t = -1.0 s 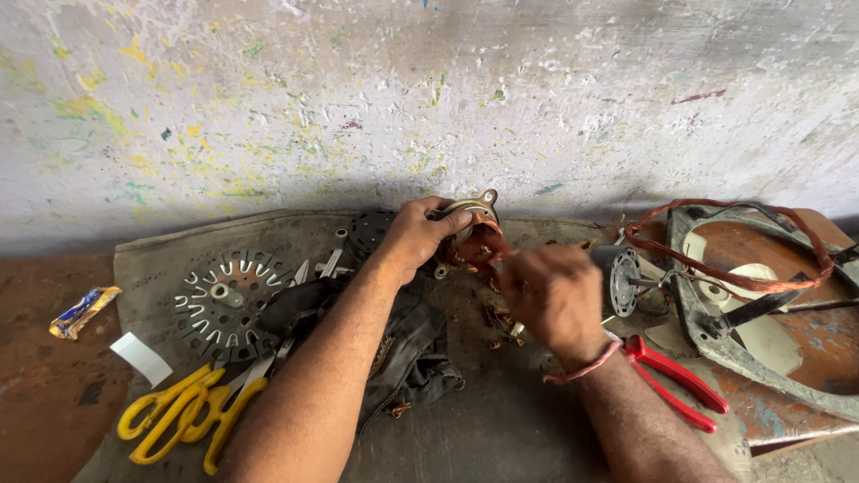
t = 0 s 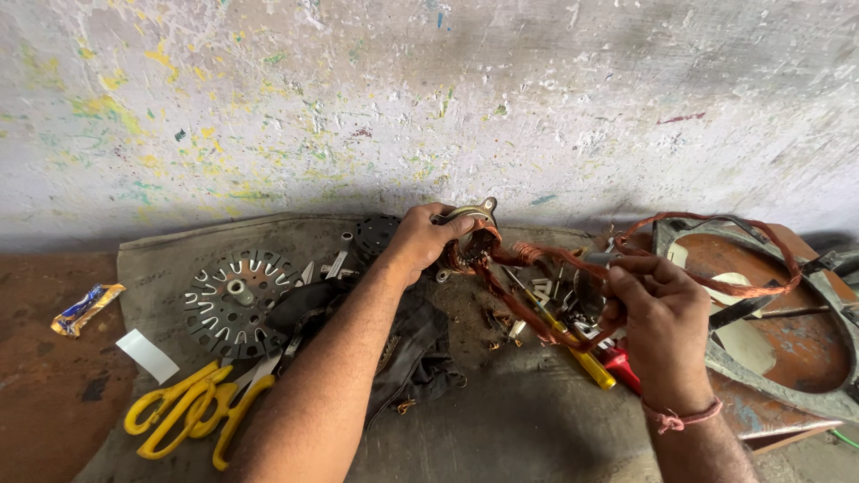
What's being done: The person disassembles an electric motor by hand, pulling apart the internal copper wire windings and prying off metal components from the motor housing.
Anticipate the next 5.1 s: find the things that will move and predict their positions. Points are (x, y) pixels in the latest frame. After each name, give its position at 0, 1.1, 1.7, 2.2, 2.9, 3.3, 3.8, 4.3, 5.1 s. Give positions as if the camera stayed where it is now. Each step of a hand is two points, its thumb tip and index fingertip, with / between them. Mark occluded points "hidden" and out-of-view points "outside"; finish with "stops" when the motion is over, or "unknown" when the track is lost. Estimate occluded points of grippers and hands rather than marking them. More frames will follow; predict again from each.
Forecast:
copper wire winding bundle: (548, 275) (568, 268) (555, 285) (554, 280) (555, 282) (520, 286) (540, 286) (505, 275) (555, 301)
left hand: (472, 223)/(457, 217) (471, 223)/(461, 221) (472, 224)/(461, 220) (476, 228)/(472, 219) (476, 225)/(467, 222) (470, 216)/(444, 213) (475, 224)/(459, 253) (480, 223)/(444, 249) (479, 225)/(474, 242)
right hand: (616, 270)/(611, 262) (491, 270)/(474, 244) (502, 277)/(512, 259) (505, 282)/(506, 260) (505, 270)/(508, 262) (513, 268)/(503, 250) (558, 246)/(569, 261) (521, 263)/(513, 256) (514, 275)/(489, 252)

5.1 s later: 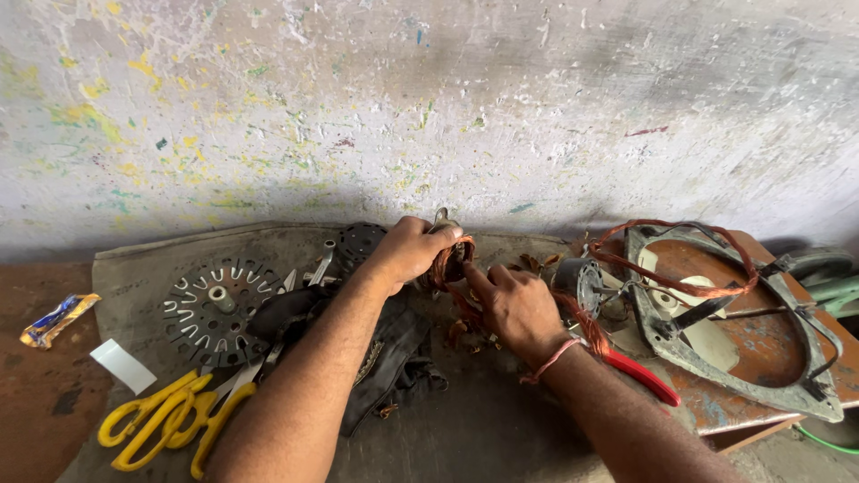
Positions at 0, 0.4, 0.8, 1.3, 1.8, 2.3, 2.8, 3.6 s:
copper wire winding bundle: (530, 306) (528, 312) (547, 303) (546, 301) (517, 321) (555, 304) stops
right hand: (492, 282)/(468, 260) (488, 304)/(477, 274) (469, 286)/(475, 268) (469, 277)/(471, 259) (530, 261)/(526, 260) (476, 300)/(476, 275) (477, 295)/(472, 274) (489, 291)/(472, 273)

